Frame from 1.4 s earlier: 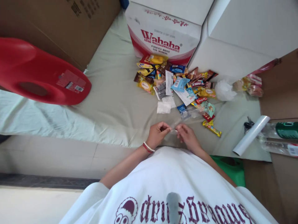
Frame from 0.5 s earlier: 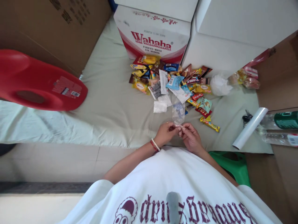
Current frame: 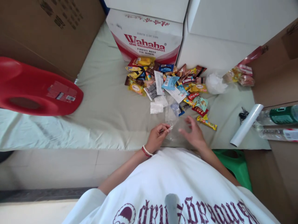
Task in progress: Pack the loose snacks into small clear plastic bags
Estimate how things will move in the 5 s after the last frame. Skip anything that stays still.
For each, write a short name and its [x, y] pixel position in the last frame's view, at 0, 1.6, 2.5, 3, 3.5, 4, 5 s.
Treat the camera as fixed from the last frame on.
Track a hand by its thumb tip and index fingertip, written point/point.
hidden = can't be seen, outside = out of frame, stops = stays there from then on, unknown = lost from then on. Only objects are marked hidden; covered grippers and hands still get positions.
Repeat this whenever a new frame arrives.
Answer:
clear plastic bag: [171, 119] [173, 129] [169, 121] [170, 124] [170, 129] [169, 128] [163, 118]
red-brown snack packet: [182, 70] [182, 70] [182, 71] [177, 96] [168, 127] [168, 127] [164, 120]
left hand: [169, 130]/[166, 133] [165, 131]/[168, 133] [157, 133]/[155, 138] [162, 137]/[165, 130] [154, 151]/[157, 143] [157, 140]/[156, 130] [154, 119]/[145, 108]
right hand: [182, 127]/[186, 120] [172, 113]/[173, 112] [184, 76]/[188, 84] [186, 101]/[184, 97] [182, 149]/[178, 144] [180, 117]/[183, 122] [166, 109]/[164, 109]

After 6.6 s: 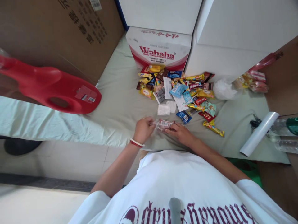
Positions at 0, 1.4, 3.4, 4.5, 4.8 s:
clear plastic bag: [163, 125] [176, 129] [251, 71] hidden hidden
red-brown snack packet: [165, 125] [176, 130] [252, 70] [248, 79] [248, 79]
left hand: [154, 125]/[156, 125] [178, 149]/[186, 136] [147, 137]/[139, 145] [161, 130]/[161, 135] [159, 128]/[158, 131]
right hand: [171, 133]/[163, 132] [182, 130]/[182, 126] [245, 72]/[246, 76] [171, 125]/[172, 124] [174, 123]/[176, 125]

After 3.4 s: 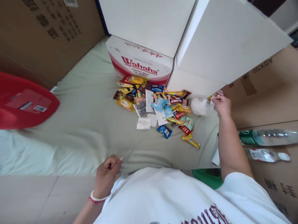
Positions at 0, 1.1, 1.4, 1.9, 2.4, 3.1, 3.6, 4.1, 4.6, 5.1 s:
clear plastic bag: hidden [143, 141] [149, 140] [154, 142] [150, 146] [141, 145] [136, 142] [139, 148] [142, 147] [143, 148]
left hand: [122, 159]/[111, 171] [140, 150]/[139, 155] [138, 147]/[136, 151] [147, 146]/[145, 148] [132, 152]/[128, 154] [131, 138]/[132, 147] [125, 141]/[133, 140] [144, 142]/[141, 146] [149, 137]/[143, 144] [147, 144]/[147, 148]
right hand: [213, 96]/[213, 99] [152, 143]/[153, 142] [155, 141]/[157, 142] [165, 146]/[165, 147] [168, 137]/[168, 139] [159, 151]/[158, 151] [151, 146]/[153, 146] [156, 151]/[159, 154] [154, 158]/[156, 161] [156, 145]/[157, 149]

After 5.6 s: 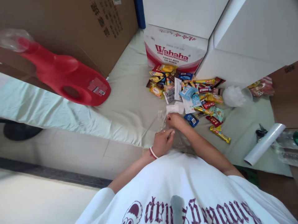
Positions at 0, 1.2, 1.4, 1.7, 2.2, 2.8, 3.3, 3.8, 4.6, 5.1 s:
clear plastic bag: [171, 129] [175, 134] [175, 133] [179, 132] [178, 132] [178, 131] [178, 131] [175, 132] [171, 137] [172, 130]
white snack packet: [178, 89] [178, 89] [178, 89] [178, 89] [178, 89] [178, 89] [178, 89] [176, 113] [174, 130] [174, 130]
left hand: [173, 131]/[174, 134] [161, 138]/[163, 122] [160, 136]/[164, 119] [165, 129]/[171, 126] [171, 139]/[168, 122] [165, 145]/[167, 122] [165, 146]/[167, 123] [165, 147]/[167, 123] [150, 147]/[154, 147] [153, 121]/[151, 113]
right hand: [166, 121]/[168, 122] [218, 136]/[212, 139] [202, 138]/[195, 139] [163, 143]/[158, 141] [183, 106]/[190, 101] unknown

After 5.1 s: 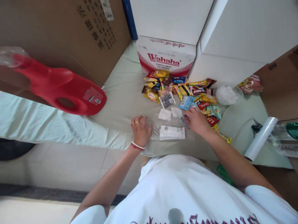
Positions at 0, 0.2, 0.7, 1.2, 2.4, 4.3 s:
clear plastic bag: [170, 133] [172, 132] [171, 131] [169, 132] [165, 131] [250, 121]
white snack packet: [172, 133] [172, 133] [172, 133] hidden [165, 131] [248, 122]
left hand: [150, 125]/[148, 118] [160, 129]/[162, 128] [156, 126]/[154, 123] [155, 126]/[156, 124] [170, 139]/[172, 135] [193, 120]/[199, 117]
right hand: [183, 117]/[183, 116] [167, 117]/[167, 116] [171, 118]/[170, 115] unknown

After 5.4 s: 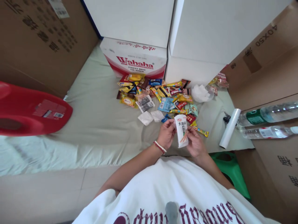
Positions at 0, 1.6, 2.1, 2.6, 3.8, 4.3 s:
clear plastic bag: [182, 131] hidden [220, 85] stops
white snack packet: [182, 131] hidden [220, 85] stops
clear plastic bag: [146, 118] [146, 118] [146, 118] [152, 129] [150, 136] [142, 138]
left hand: [178, 123]/[175, 121] [136, 145]/[133, 146] [140, 129]/[140, 130] [142, 131]/[146, 130] [141, 135]/[149, 131] [132, 134]/[140, 127]

